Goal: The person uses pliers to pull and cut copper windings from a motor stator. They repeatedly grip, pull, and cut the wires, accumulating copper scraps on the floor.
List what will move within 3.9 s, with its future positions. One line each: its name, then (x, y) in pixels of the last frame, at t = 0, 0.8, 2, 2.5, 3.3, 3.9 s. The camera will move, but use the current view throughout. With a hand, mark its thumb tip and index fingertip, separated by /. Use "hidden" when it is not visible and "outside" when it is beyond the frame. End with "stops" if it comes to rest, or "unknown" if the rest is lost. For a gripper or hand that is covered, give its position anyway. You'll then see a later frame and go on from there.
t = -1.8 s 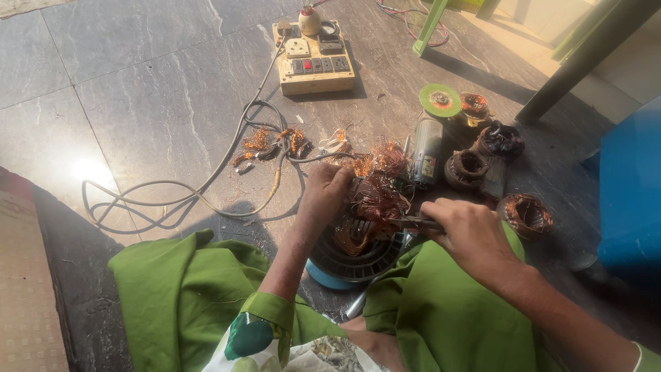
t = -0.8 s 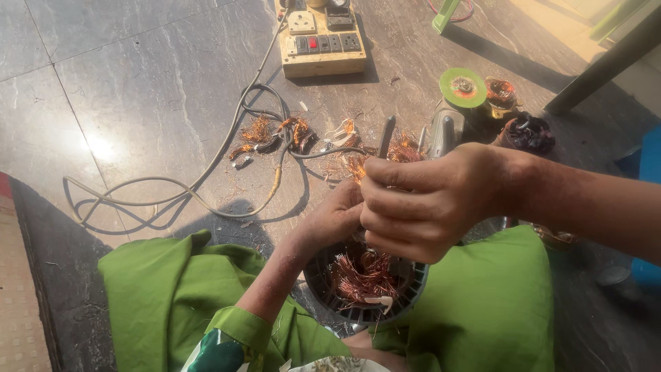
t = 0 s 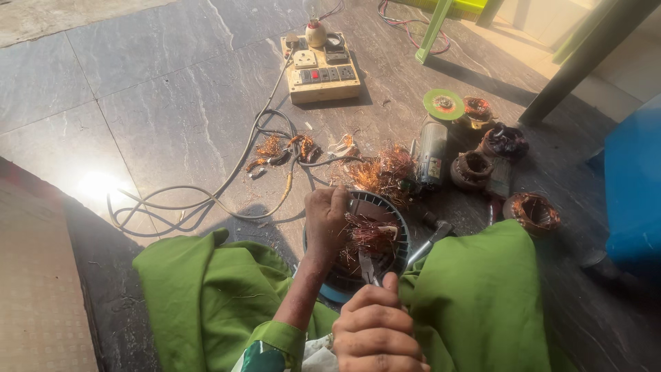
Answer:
metal cutting pliers: (371, 275) (443, 305) (453, 253) (416, 269) (411, 260) (415, 237)
right hand: (383, 277)/(395, 319) outside/(450, 350) (477, 290)/(454, 263) (469, 301)/(413, 290) (429, 286)/(420, 289) (421, 238)/(419, 249)

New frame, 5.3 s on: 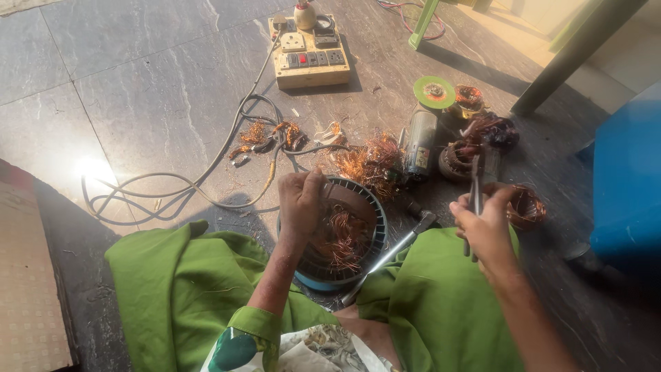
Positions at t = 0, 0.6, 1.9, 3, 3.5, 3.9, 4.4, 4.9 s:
rusty motor stator core: (342, 217) (343, 206) (345, 211) (339, 205) stops
metal cutting pliers: (476, 194) (391, 172) (386, 231) (377, 222) (383, 225) (378, 233) (419, 179) (390, 174)
reddish copper wire bundle: (481, 132) (379, 134) hidden hidden hidden hidden hidden hidden
small reddish copper wire bundle: (343, 240) (349, 228) (350, 231) (344, 232) (332, 224) (325, 233) (387, 149) hidden
right hand: (455, 207)/(476, 198) (403, 196)/(392, 178) (444, 262)/(399, 233) (428, 228)/(387, 235) (391, 250)/(382, 225) (398, 229)/(396, 215) (413, 196)/(425, 181) (399, 189)/(377, 175)

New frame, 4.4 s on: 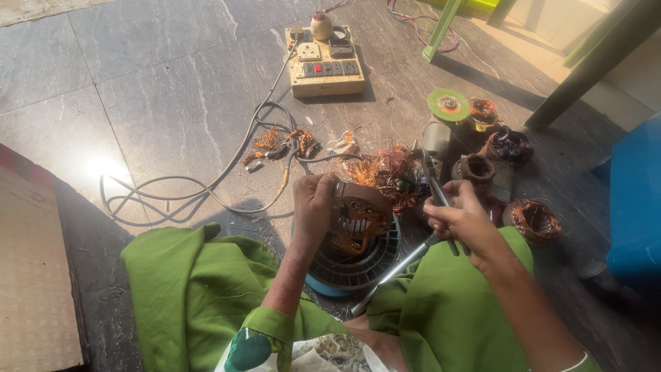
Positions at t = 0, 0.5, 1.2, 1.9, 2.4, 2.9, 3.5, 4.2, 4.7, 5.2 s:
rusty motor stator core: (357, 213) (359, 211) (358, 212) (356, 213) (354, 213) (351, 213) (349, 219) (356, 220) (352, 229) (354, 226)
metal cutting pliers: (437, 191) (408, 185) (446, 224) (371, 260) (372, 253) (407, 255) (401, 284) (411, 290) (406, 325) (404, 289)
copper coil piece with paper insulation: hidden hidden hidden hidden hidden (371, 239) (374, 245) (388, 242) (378, 251) (380, 255)
orange copper coil bundle: (351, 244) (351, 242) (349, 244) hidden hidden (339, 240) (335, 252) (351, 251) (341, 260) (340, 261)
left hand: (329, 173)/(336, 198) (329, 172)/(338, 197) (329, 173)/(339, 197) (329, 173)/(332, 200) (328, 172)/(333, 198) (345, 168)/(342, 190) (338, 176)/(339, 198) (347, 174)/(347, 199) (336, 181)/(343, 204) (335, 180)/(345, 202)
right hand: (431, 208)/(443, 194) (417, 201)/(394, 186) (459, 263)/(431, 226) (399, 300)/(370, 277) (377, 269)/(373, 266) (408, 270)/(412, 241) (390, 324)/(397, 304) (417, 334)/(408, 298) outside/(397, 345) (446, 319)/(427, 319)

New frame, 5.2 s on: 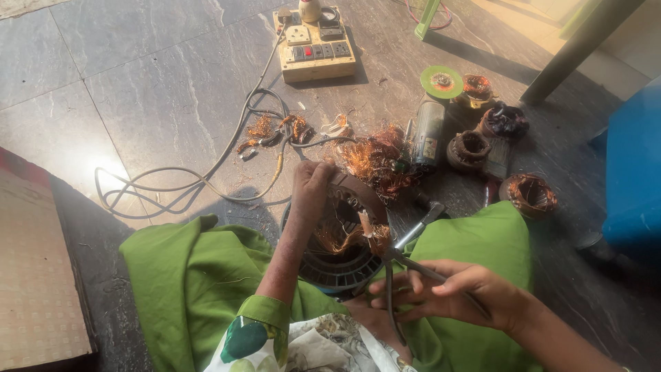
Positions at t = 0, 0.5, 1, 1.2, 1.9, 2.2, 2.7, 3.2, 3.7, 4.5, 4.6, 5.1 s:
rusty motor stator core: (349, 207) (350, 209) (351, 208) (350, 208) (352, 203) (356, 199) (351, 204) (354, 193) (353, 194) (355, 190) stops
metal cutting pliers: (398, 262) (394, 262) (399, 257) (399, 259) (404, 251) (408, 243) (431, 169) (411, 170) (416, 240) (396, 214) (396, 212) (396, 263)
copper coil piece with paper insulation: (376, 234) (373, 232) (376, 233) (375, 234) (362, 230) (369, 244) (408, 134) hidden hidden hidden hidden hidden
orange copper coil bundle: (337, 242) (335, 242) (337, 240) (337, 240) (335, 236) (351, 225) (348, 234) (353, 220) (356, 219) (351, 208) (358, 209) (355, 278)
left hand: (329, 162)/(339, 183) (329, 162)/(339, 183) (330, 160)/(339, 185) (331, 161)/(341, 184) (330, 160)/(338, 183) (335, 154)/(338, 179) (328, 159)/(336, 184) (320, 156)/(332, 178) (319, 158)/(334, 178) (320, 154)/(328, 180) (320, 153)/(329, 178) (322, 145)/(335, 169)
right hand: (439, 289)/(421, 290) (437, 291)/(410, 292) (443, 291)/(396, 282) (429, 296)/(386, 276) (401, 265)/(396, 280) (430, 243)/(427, 229) (420, 184)/(434, 174) (429, 177)/(401, 175) (443, 269)/(407, 255) (406, 225)/(395, 238) (397, 230)/(407, 238) (411, 272)/(415, 260)

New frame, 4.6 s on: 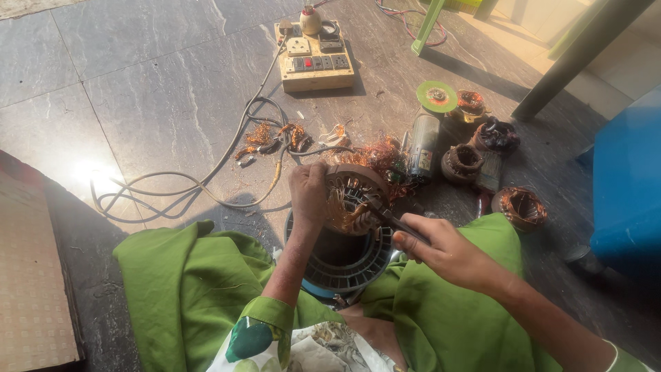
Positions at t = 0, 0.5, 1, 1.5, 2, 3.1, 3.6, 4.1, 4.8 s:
rusty motor stator core: (353, 197) (354, 194) (359, 198) (360, 197) (345, 203) (308, 211) (334, 193) stops
metal cutting pliers: (393, 221) (393, 271) (459, 190) (402, 203) (457, 188) (446, 205) (440, 205) (447, 196) (485, 191)
orange copper coil bundle: (356, 217) (353, 285) (435, 142) hidden hidden hidden hidden hidden hidden
left hand: (319, 161)/(328, 186) (322, 153)/(334, 177) (324, 161)/(337, 187) (324, 161)/(333, 187) (308, 170)/(325, 190) (263, 180)/(282, 199) (295, 158)/(314, 177) stops
right hand: (394, 239)/(404, 247) (408, 280)/(412, 268) (435, 207)/(443, 210) (401, 205)/(389, 196) (441, 198)/(441, 188) (397, 270)/(391, 242) (425, 208)/(435, 203) (421, 199)/(467, 195) (492, 184)/(485, 181)

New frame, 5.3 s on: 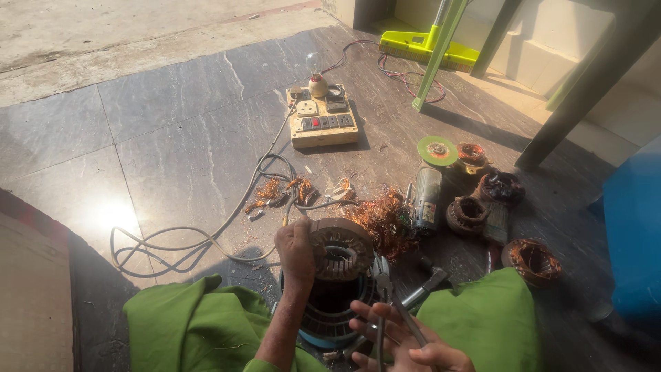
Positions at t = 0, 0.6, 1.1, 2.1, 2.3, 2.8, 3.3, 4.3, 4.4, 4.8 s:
metal cutting pliers: (388, 296) (349, 287) (339, 280) (333, 284) (335, 282) (337, 282) (341, 282) (358, 304) (370, 298) (405, 233)
right hand: (420, 350)/(376, 303) (380, 333)/(343, 293) (375, 338)/(342, 290) (359, 329)/(330, 285) (358, 324)/(330, 288) (359, 323)/(333, 288) (370, 302)/(338, 288) (388, 330)/(367, 343) (397, 327)/(375, 340) (417, 255)/(396, 223)

